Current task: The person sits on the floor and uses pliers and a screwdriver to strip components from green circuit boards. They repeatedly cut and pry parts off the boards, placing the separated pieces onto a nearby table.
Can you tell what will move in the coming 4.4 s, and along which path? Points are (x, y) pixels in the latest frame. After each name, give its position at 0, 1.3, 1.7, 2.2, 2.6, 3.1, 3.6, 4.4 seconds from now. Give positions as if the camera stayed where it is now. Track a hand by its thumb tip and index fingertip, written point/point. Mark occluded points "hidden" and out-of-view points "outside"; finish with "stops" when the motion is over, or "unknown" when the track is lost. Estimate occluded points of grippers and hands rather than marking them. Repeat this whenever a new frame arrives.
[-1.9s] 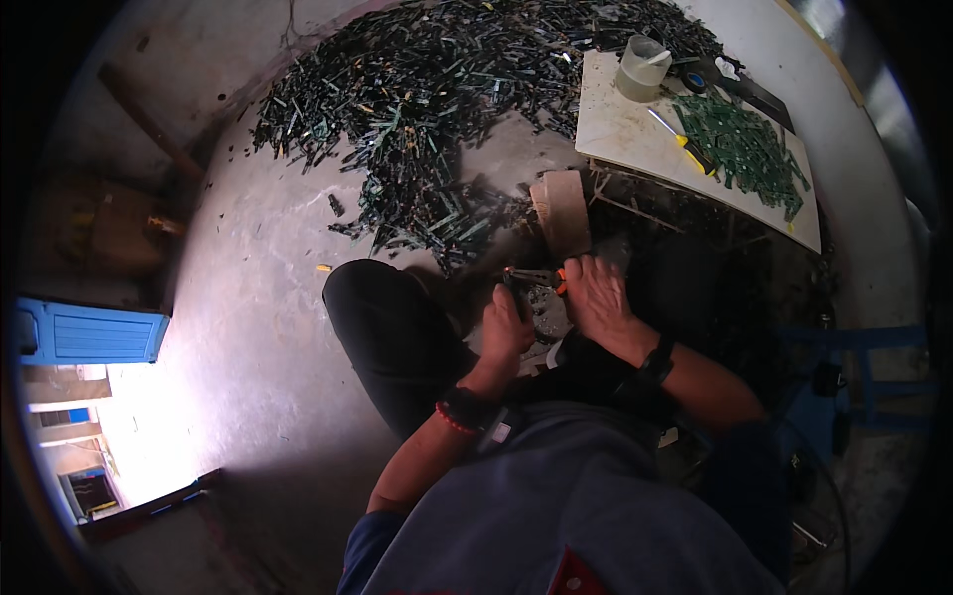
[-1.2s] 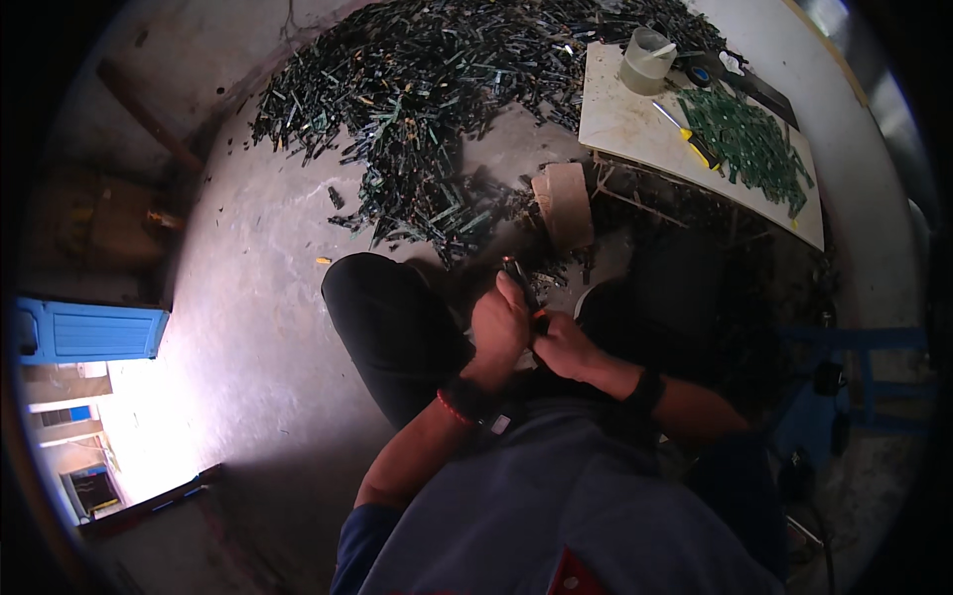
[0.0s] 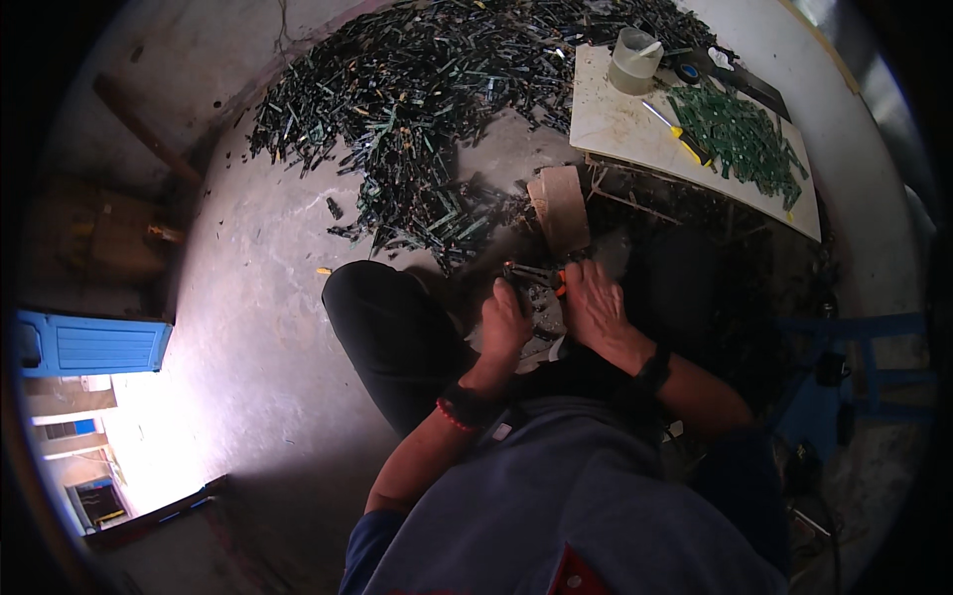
orange-handled pliers: (557, 280) (542, 315) (554, 289) (561, 282) (530, 318) (555, 286) (536, 322) (563, 269)
left hand: (499, 277)/(522, 306) (492, 283)/(505, 311) (494, 278)/(516, 311) (524, 298)/(516, 309) (495, 285)/(508, 313) (516, 308)/(507, 306) (499, 289)/(512, 318) (512, 278)/(513, 302)
right hand: (574, 293)/(576, 283) (536, 342)/(539, 346) (566, 313)/(565, 283) (578, 287)/(574, 279) (526, 338)/(528, 337) (568, 294)/(569, 282) (535, 344)/(536, 333) (577, 275)/(578, 262)

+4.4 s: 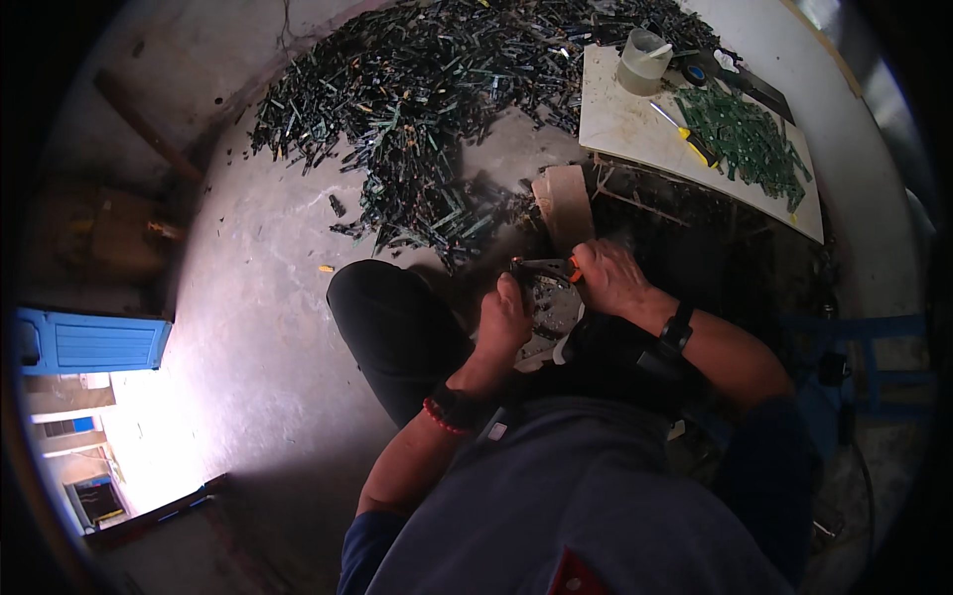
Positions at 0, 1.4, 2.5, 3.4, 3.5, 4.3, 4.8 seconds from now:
orange-handled pliers: (570, 269) (529, 337) (566, 278) (557, 291) (549, 305) (566, 333) (566, 336)
green circuit board strip: (521, 283) hidden (520, 294) (518, 287) (520, 281) (521, 303) (517, 308)
left hand: (520, 278)/(521, 301) (496, 284)/(510, 316) (503, 281)/(526, 314) (504, 275)/(528, 304) (507, 274)/(530, 305) (510, 288)/(522, 328) (504, 295)/(517, 337)
right hand: (584, 275)/(586, 262) (538, 375)/(527, 367) (587, 282)/(582, 265) (564, 303)/(565, 290) (548, 313)/(549, 307) (569, 358)/(565, 354) (575, 363)/(561, 373)

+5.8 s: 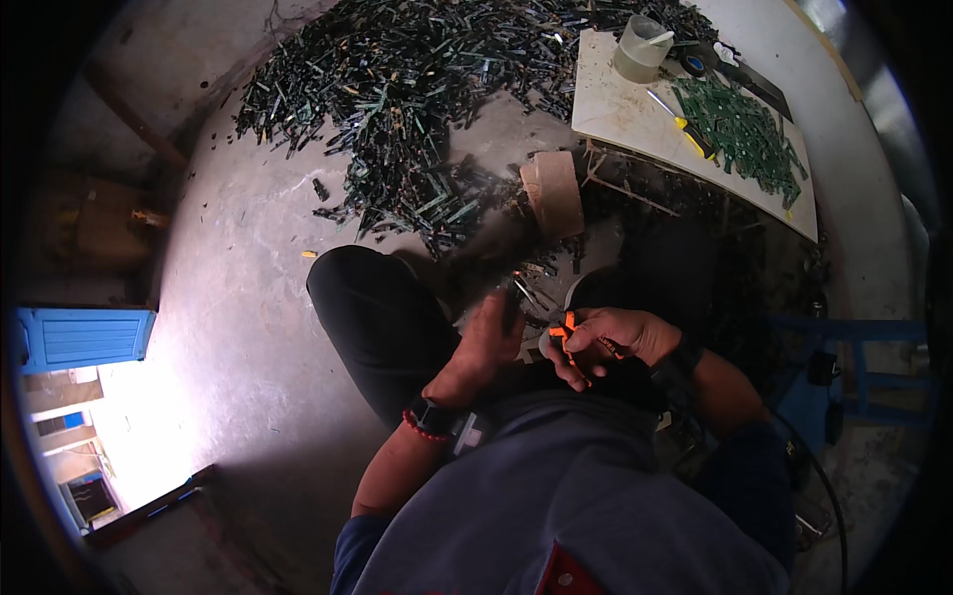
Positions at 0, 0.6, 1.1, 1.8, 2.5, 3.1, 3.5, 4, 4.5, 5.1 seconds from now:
orange-handled pliers: (561, 326) (564, 326) (564, 321) (556, 323) (573, 262) (642, 121) (634, 116) stops
green circuit board strip: (511, 306) (516, 305) (517, 303) (496, 294) (498, 292) (488, 290) (513, 278) (509, 269) (520, 271) (532, 289)
left hand: (499, 288)/(506, 333) (502, 286)/(507, 333) (507, 287)/(517, 330) (479, 282)/(494, 324) (484, 284)/(498, 323) (477, 283)/(488, 314) (499, 274)/(513, 291) (521, 291)/(524, 273) (498, 274)/(529, 281) (506, 277)/(517, 312)
right hand: (575, 349)/(561, 364) (570, 343)/(564, 365) (566, 327)/(566, 356) (555, 344)/(563, 362) (569, 292)/(560, 290) (632, 138)/(655, 135) (527, 291)/(530, 246) (517, 326)/(510, 278) (539, 275)/(526, 265) (554, 262)/(543, 268)

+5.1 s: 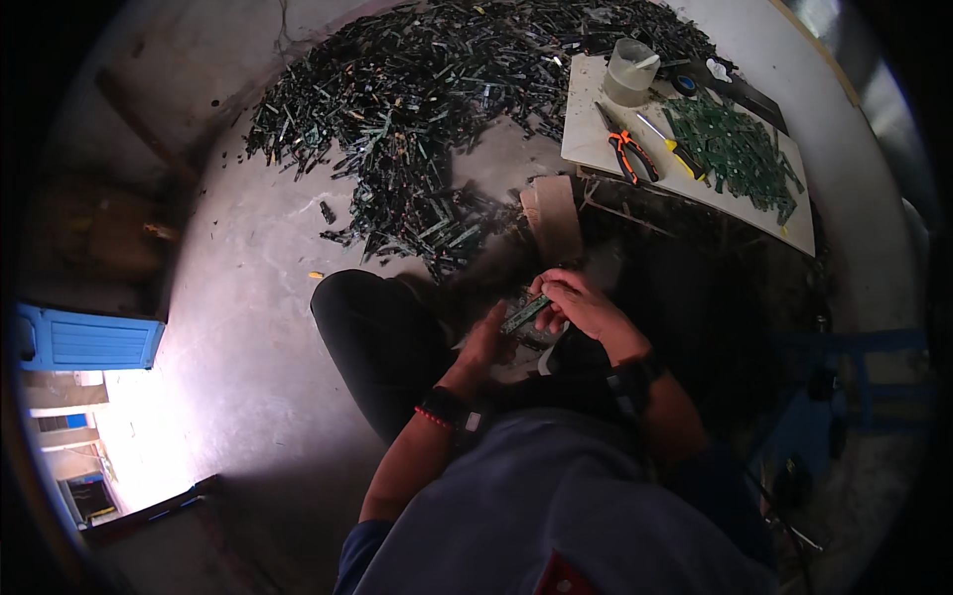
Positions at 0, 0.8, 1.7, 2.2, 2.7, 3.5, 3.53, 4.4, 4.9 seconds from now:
right hand: (547, 286)/(536, 292) (537, 284)/(524, 282) (528, 297)/(527, 297) (522, 301)/(525, 300) (526, 303)/(529, 300) (535, 291)/(534, 279) (534, 290)/(534, 278) (530, 283)/(523, 287) (524, 291)/(522, 288)

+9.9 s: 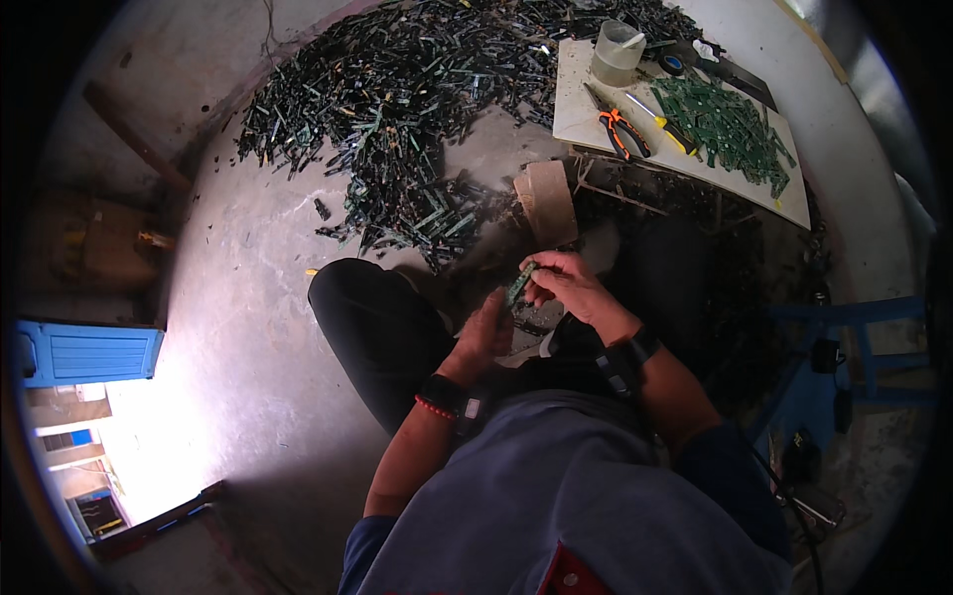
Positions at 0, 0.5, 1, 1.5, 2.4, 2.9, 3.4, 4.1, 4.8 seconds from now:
green circuit board strip: (520, 284) (519, 300) (517, 290) (511, 290) (498, 297) (506, 297) (509, 299) (516, 296) (521, 302)
yellow-handled screwdriver: (661, 122) (661, 122) (661, 122) (661, 122) (660, 126) (637, 139) (601, 180) (617, 293) (605, 299)
left hand: (498, 292)/(500, 324) (502, 301)/(508, 328) (492, 292)/(497, 325) (480, 285)/(483, 315) (476, 271)/(484, 291) (486, 274)/(492, 290) (489, 275)/(494, 293) stops
right hand: (535, 272)/(523, 270) (538, 282)/(526, 279) (538, 269)/(530, 273) (542, 273)/(535, 269) (675, 150)/(683, 140) (666, 161)/(672, 141) (617, 215)/(616, 202) (647, 287)/(637, 290) (638, 288)/(628, 300)

